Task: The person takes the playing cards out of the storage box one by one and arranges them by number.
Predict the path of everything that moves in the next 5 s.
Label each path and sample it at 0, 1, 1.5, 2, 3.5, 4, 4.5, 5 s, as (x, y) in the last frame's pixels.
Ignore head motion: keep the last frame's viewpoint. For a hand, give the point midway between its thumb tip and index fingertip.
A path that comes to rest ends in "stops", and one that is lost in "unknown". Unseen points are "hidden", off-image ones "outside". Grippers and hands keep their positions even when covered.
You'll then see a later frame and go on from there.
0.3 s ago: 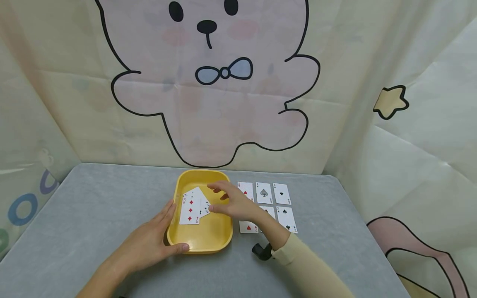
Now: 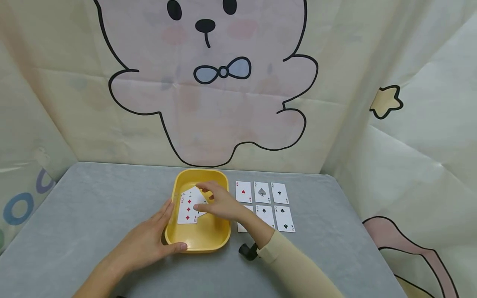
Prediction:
three of diamonds playing card: (188, 209) (187, 208) (187, 210) (186, 210) (220, 216) (237, 228) (247, 239) (249, 251)
right hand: (197, 197) (189, 212) (189, 213) (187, 212) (219, 220) (236, 231) (247, 242) (250, 256)

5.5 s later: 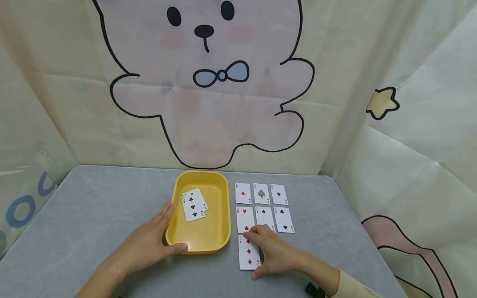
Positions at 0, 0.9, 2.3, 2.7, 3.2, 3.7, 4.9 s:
right hand: (250, 258) (238, 222) (197, 198) (190, 203) (191, 208) stops

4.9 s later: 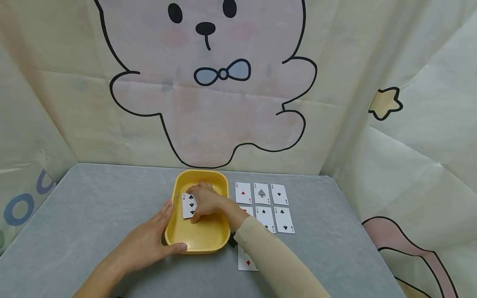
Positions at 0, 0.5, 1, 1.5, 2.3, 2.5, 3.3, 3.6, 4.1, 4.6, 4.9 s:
three of clubs playing card: (190, 205) (190, 204) (190, 205) (198, 203) (215, 208) (220, 210) (247, 225) (260, 233) (273, 246) (273, 250) (273, 252)
right hand: (191, 209) (190, 207) (190, 208) (198, 205) (214, 210) (218, 212) (245, 227) (259, 235) (270, 248) (271, 255) (271, 257)

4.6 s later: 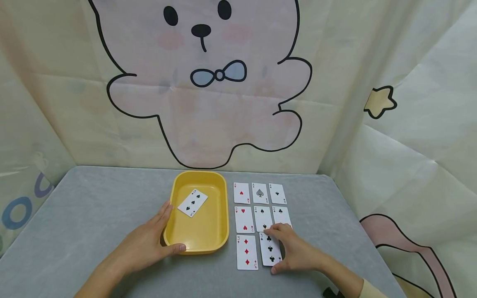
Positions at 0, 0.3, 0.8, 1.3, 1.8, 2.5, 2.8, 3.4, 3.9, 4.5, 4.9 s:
right hand: (270, 254) (269, 256) (270, 257) (273, 233) (255, 208) (227, 194) (213, 194) (198, 187) (190, 191) (191, 197) (191, 201)

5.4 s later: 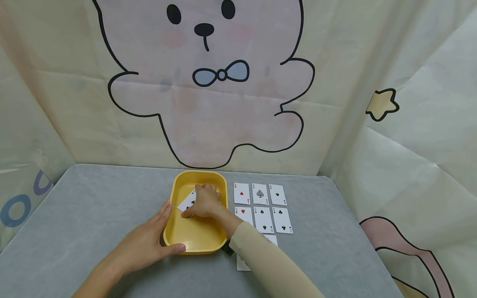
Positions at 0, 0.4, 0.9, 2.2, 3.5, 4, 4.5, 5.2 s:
three of spades playing card: (190, 201) (189, 201) (188, 203) (190, 199) (215, 200) (228, 205) (239, 213) (263, 230)
right hand: (191, 202) (190, 204) (189, 204) (188, 199) (213, 200) (224, 205) (235, 213) (259, 230)

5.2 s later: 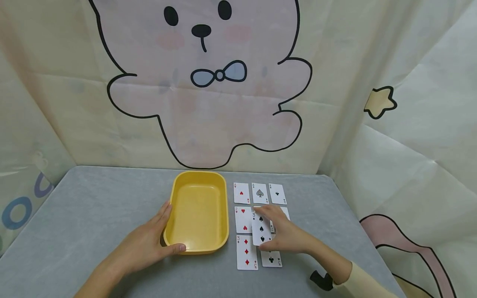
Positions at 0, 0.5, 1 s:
three of spades playing card: (262, 228) (278, 240) hidden
right hand: (259, 229) (276, 242) unknown

